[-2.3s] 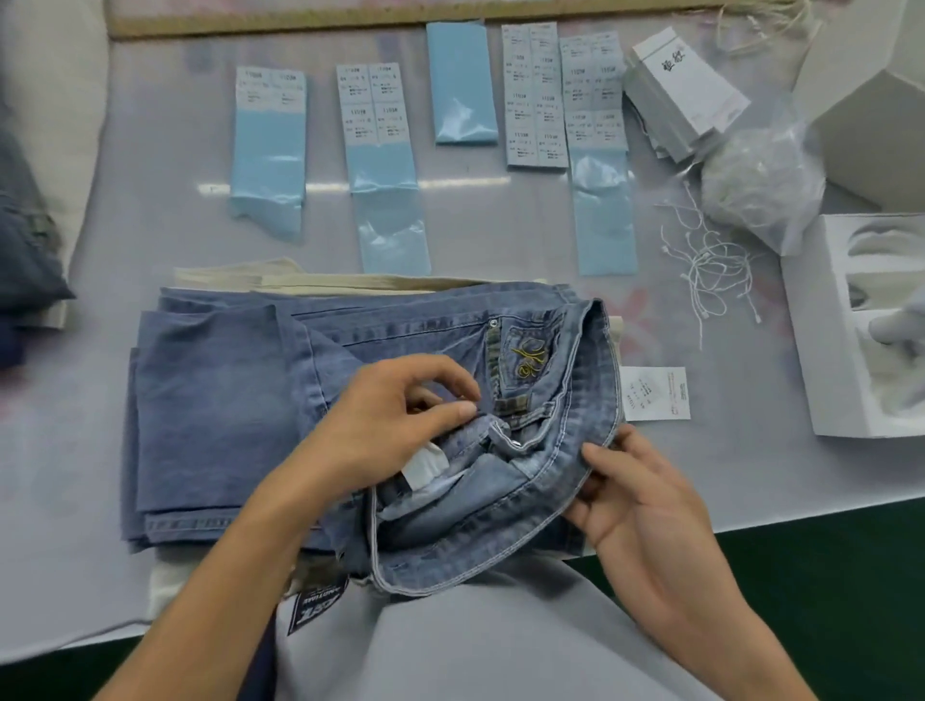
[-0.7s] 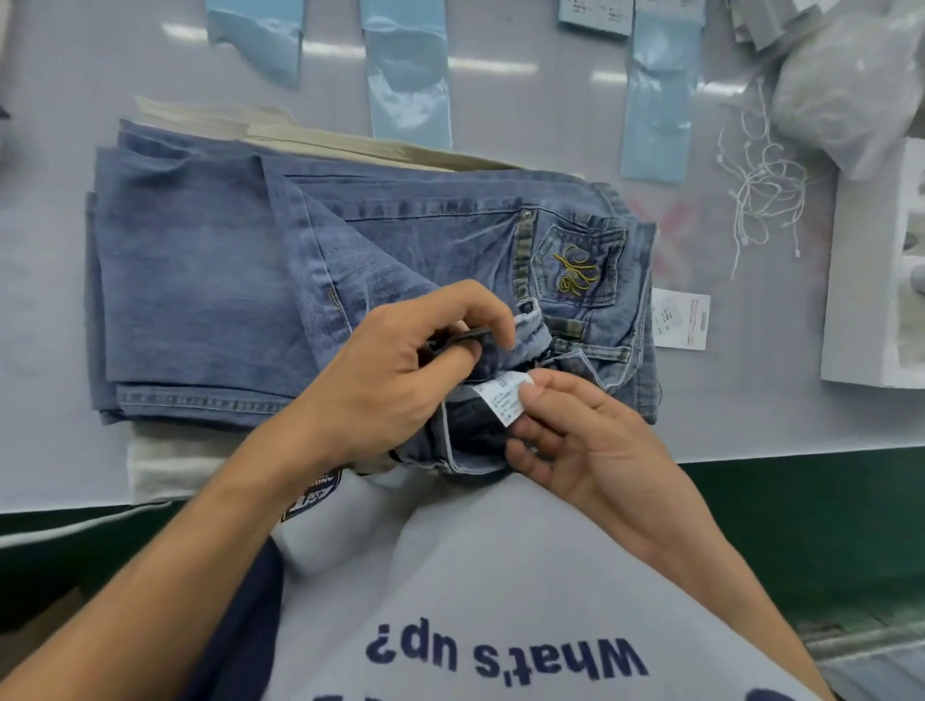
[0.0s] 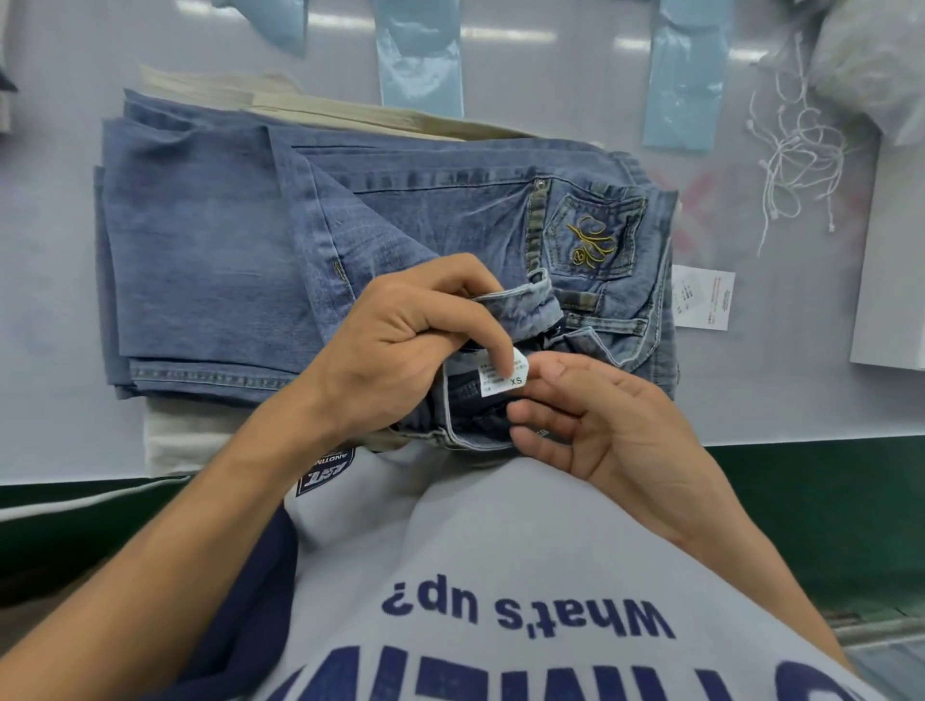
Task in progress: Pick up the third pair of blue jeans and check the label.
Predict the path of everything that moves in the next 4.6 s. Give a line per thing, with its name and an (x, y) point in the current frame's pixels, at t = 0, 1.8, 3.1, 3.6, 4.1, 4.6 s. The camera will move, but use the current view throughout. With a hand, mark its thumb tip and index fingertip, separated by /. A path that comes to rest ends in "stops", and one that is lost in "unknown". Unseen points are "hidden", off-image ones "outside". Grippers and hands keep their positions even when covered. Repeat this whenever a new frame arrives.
blue jeans with leopard pocket trim: (383, 275) hidden (382, 258) (365, 241) (175, 57) (175, 57)

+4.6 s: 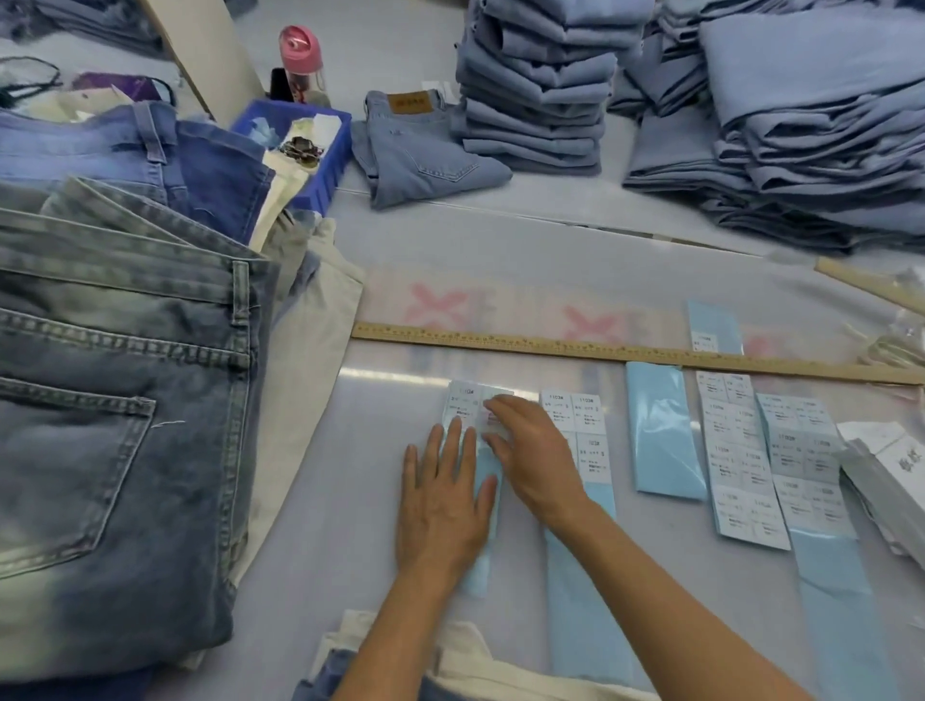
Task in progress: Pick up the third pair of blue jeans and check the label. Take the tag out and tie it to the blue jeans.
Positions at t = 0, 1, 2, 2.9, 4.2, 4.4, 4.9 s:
small white size sticker: (494, 402) (492, 410) (489, 409) (493, 409) (605, 419) (639, 514) outside
left hand: (488, 471)/(467, 427) (487, 476)/(461, 428) (485, 478)/(459, 428) (486, 476)/(458, 427) (467, 462)/(464, 425) (469, 477)/(468, 478) (530, 483)/(518, 455)
right hand: (490, 435)/(488, 407) (494, 425)/(493, 406) (494, 403)/(486, 372) (519, 436)/(506, 424) (623, 420)/(619, 422) (647, 528)/(643, 534) outside

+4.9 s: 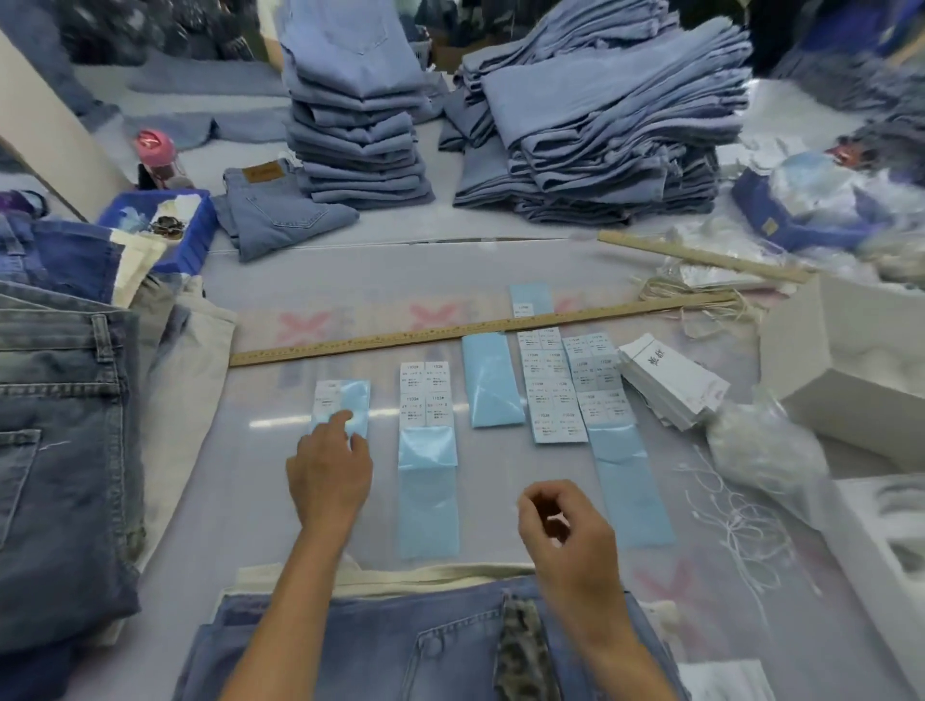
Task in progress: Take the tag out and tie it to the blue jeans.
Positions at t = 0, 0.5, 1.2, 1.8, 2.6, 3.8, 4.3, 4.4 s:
small white size sticker: (523, 499) (549, 511) (630, 542) (754, 559) (757, 571) (769, 543) (677, 557) (673, 563)
white paper hang tag: (675, 373) (675, 373) (675, 373) (675, 373) (654, 368) (641, 487) (612, 590) (616, 609)
left hand: (357, 428)/(352, 414) (538, 514)/(544, 548) (606, 551)/(611, 580) (701, 424)/(704, 423) (700, 390)/(704, 390) (622, 512)/(624, 503) (611, 649)/(612, 597) (620, 666)/(615, 599)
right hand: (525, 498)/(517, 508) (572, 534)/(574, 541) (637, 559)/(635, 559) (747, 572)/(755, 575) (755, 590)/(756, 592) (759, 564)/(768, 563) (680, 584)/(682, 581) (681, 586)/(674, 585)

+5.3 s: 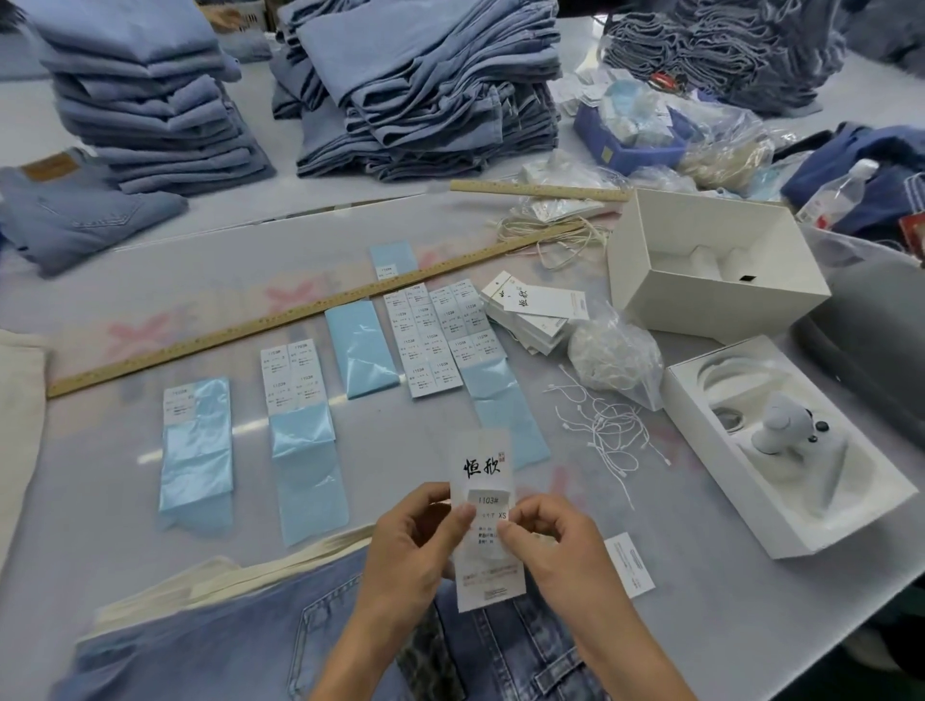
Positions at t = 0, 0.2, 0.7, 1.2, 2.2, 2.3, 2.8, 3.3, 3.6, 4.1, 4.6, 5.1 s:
small white size sticker: (488, 520) (485, 524) (450, 527) (449, 532) (462, 550) (461, 548) (501, 581) (510, 571) (495, 580) (481, 587) hidden hidden
white paper hang tag: (486, 520) (479, 521) (447, 526) (449, 533) (465, 557) (462, 556) (504, 594) (512, 581) (493, 593) (482, 593) (517, 471) (664, 471)
white tag string: hidden hidden hidden hidden (570, 473) (549, 481) (478, 481) (476, 476) (465, 492) (427, 511) (478, 511) (614, 467)
left hand: (466, 504)/(477, 494) (475, 508)/(473, 508) (461, 491)/(447, 471) (460, 511)/(431, 493) (449, 517)/(436, 495) (443, 507)/(432, 500) (458, 505)/(461, 490) (443, 486)/(475, 482) (469, 512)/(468, 490) (424, 523)/(429, 515) (467, 503)/(467, 499) (481, 512)/(477, 507)
right hand: (496, 525)/(505, 534) (487, 526)/(508, 529) (467, 562)/(462, 542) (458, 562)/(455, 545) (577, 478)/(567, 459) (553, 490)/(547, 463) (479, 491)/(483, 465) (485, 491)/(491, 472) (475, 504)/(476, 487) (493, 491)/(490, 453) (487, 521)/(485, 507) (608, 481)/(603, 470)

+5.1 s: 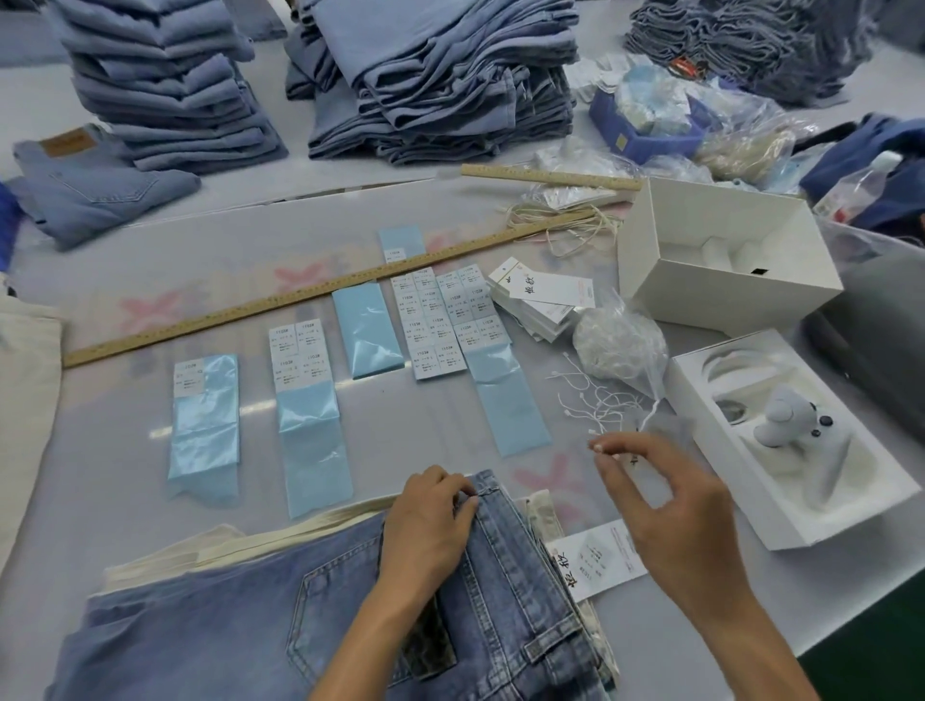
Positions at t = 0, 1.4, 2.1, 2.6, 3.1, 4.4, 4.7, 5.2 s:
blue jeans with leopard pocket trim: (332, 607) (328, 623) stops
white paper hang tag: (658, 451) (558, 521) (557, 513) (558, 520) (552, 530) (543, 513) stops
white tag string: (610, 448) (456, 496) (482, 526) (489, 525) (491, 522) (467, 495) (475, 501) (483, 510)
left hand: (479, 491)/(475, 487) (445, 487)/(457, 491) (442, 475)/(443, 485) (453, 472)/(452, 484) (480, 470)/(455, 478) (458, 515)/(443, 509) (481, 497)/(463, 503) (474, 517)/(483, 498)
right hand: (603, 462)/(599, 451) (453, 497)/(448, 497) (512, 518)/(504, 498) (538, 536)/(525, 516) (541, 534)/(545, 549) (490, 530)/(494, 517) (491, 530)/(492, 519) (497, 521)/(502, 508)

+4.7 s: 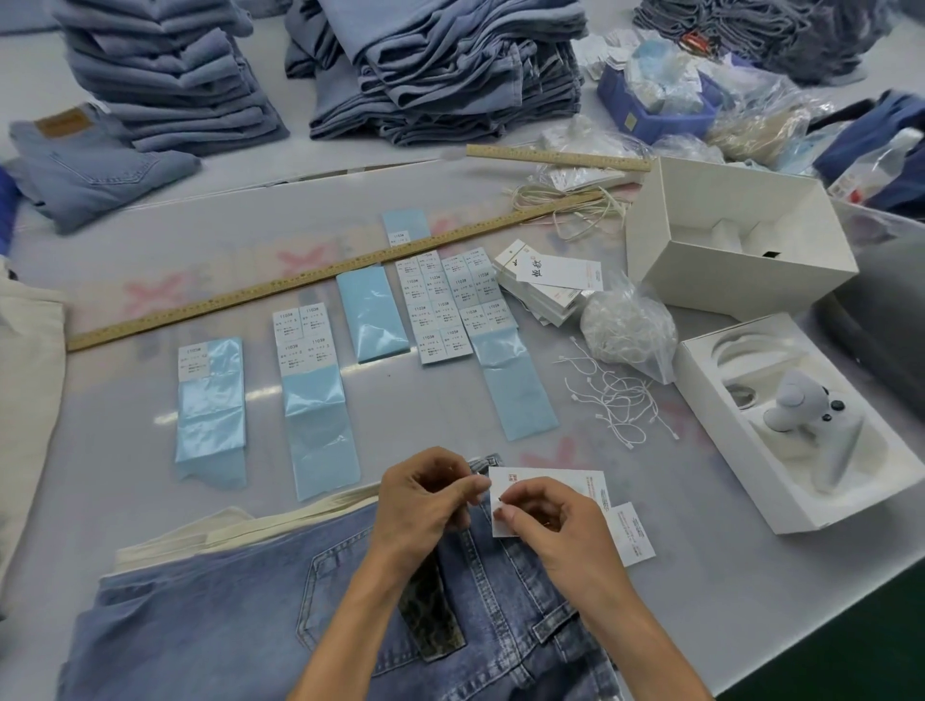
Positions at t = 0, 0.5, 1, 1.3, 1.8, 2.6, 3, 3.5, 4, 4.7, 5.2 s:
white paper hang tag: (549, 496) (550, 493) (547, 491) (544, 489) (550, 487) (549, 486) (550, 491) (511, 482) (498, 470) (379, 515) (266, 558)
white tag string: (484, 484) (492, 493) (485, 482) (491, 484) (493, 484) (510, 499) (492, 486) (492, 506) (474, 484) hidden hidden
left hand: (490, 480)/(472, 486) (483, 500)/(492, 481) (486, 498)/(489, 490) (498, 503)/(502, 500) (502, 504)/(506, 505) (511, 508)/(513, 507) (511, 514)/(505, 507) (499, 521)/(497, 519) (445, 597)/(447, 553) unknown
right hand: (500, 513)/(501, 502) (506, 503)/(511, 491) (507, 504)/(511, 494) (510, 504)/(513, 496) (516, 504)/(513, 492) (516, 506)/(512, 498) (511, 514)/(506, 504) (522, 499)/(517, 443) (504, 496)/(504, 447) unknown

